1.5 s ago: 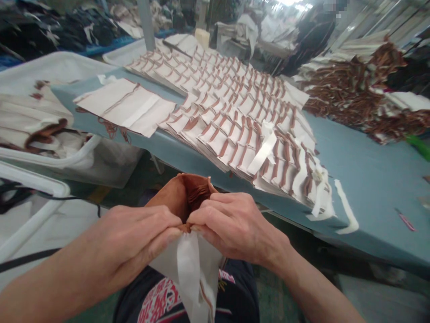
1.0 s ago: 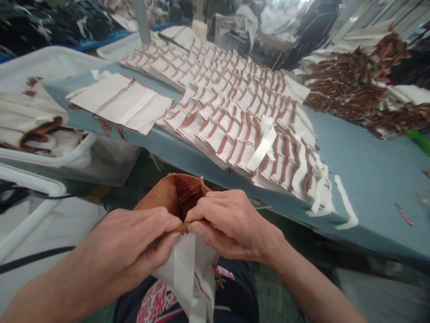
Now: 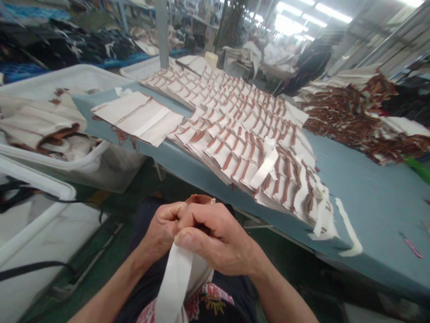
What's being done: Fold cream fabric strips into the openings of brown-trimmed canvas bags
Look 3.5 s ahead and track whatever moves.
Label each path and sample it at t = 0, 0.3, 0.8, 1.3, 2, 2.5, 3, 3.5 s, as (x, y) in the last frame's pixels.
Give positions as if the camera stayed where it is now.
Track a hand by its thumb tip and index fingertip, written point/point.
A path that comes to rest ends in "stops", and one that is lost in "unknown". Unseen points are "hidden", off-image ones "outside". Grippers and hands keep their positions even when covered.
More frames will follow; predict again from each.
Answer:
brown-trimmed canvas bag: (193, 256) (181, 247) (181, 256) (188, 255) (176, 242) (184, 258) (183, 260) (170, 234)
cream fabric strip: (175, 283) (178, 279) (180, 278) (180, 264) (174, 239) (178, 242) (177, 240) (173, 229)
left hand: (198, 213)/(183, 231) (170, 207)/(167, 236) (189, 216)/(156, 232) (185, 216)/(155, 235) (172, 216)/(154, 248) (170, 221)/(162, 250) (168, 211)/(157, 243) (161, 205)/(152, 234)
right hand: (166, 245)/(194, 249) (182, 234)/(192, 244) (178, 227)/(191, 224) (187, 204)/(187, 198) (157, 249)/(178, 239) (167, 265)/(178, 244) (173, 260)/(178, 244) (171, 252)/(176, 240)

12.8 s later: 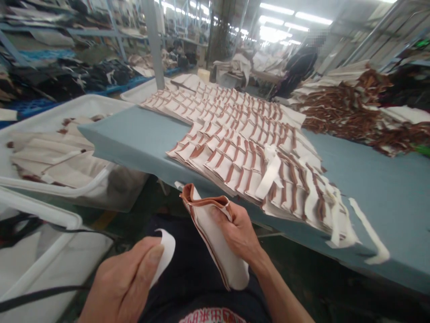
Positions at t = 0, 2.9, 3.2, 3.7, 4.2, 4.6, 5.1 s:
brown-trimmed canvas bag: (215, 235) (259, 280) (256, 275) (245, 270) (233, 302) (231, 294) (229, 272)
cream fabric strip: (163, 253) (193, 279) (196, 284) (187, 245) (219, 243) (226, 246) (234, 231)
left hand: (164, 252)/(166, 255) (233, 235)/(222, 275) (237, 245)/(220, 285) (198, 207)/(198, 229) unknown
right hand: (208, 208)/(205, 217) (258, 236)/(248, 232) (254, 236)/(240, 237) (243, 235)/(226, 238) (241, 251)/(212, 268) (231, 256)/(217, 261) (239, 229)/(228, 237)

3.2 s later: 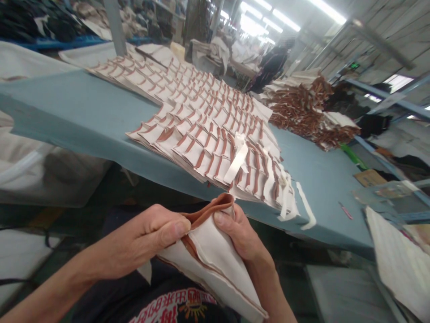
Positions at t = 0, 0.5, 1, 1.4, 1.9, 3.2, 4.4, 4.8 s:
brown-trimmed canvas bag: (212, 251) (202, 248) (187, 280) (189, 273) (188, 253) (178, 248) (168, 250) (167, 249)
cream fabric strip: (145, 271) (142, 233) (177, 227) (188, 230) (197, 214) (193, 242) (180, 238) (180, 237)
left hand: (193, 225)/(176, 267) (156, 192)/(158, 216) unknown
right hand: (212, 215)/(201, 219) (200, 215)/(187, 221) (197, 231)/(170, 252) (189, 237)/(178, 245) (201, 212)/(191, 221) (181, 238)/(190, 247) (178, 231)/(185, 237) (176, 233)/(183, 239)

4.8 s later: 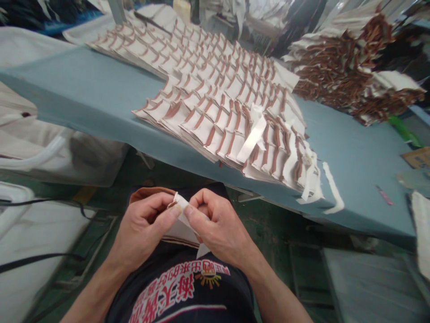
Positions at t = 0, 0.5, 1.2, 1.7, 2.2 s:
brown-trimmed canvas bag: (175, 224) (174, 235) (174, 246) (171, 238) (169, 240)
cream fabric strip: (188, 214) (183, 221) (180, 232) (181, 238) (180, 238)
left hand: (185, 210)/(178, 218) (158, 198)/(159, 217) (172, 226)/(169, 250) (174, 222)/(175, 242) (163, 228)/(170, 244)
right hand: (183, 210)/(191, 216) (178, 227)/(191, 229) (160, 248)/(180, 225) (175, 224)/(183, 230) (173, 217)/(180, 225)

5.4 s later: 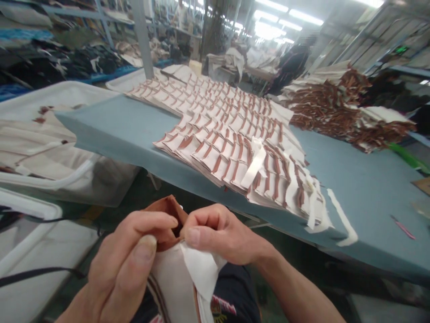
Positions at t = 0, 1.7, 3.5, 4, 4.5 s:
brown-trimmed canvas bag: (178, 269) (148, 284) hidden hidden (131, 220)
cream fabric strip: (202, 271) (160, 273) hidden hidden (142, 208)
right hand: (174, 249)/(195, 247) (156, 242)/(157, 248) unknown

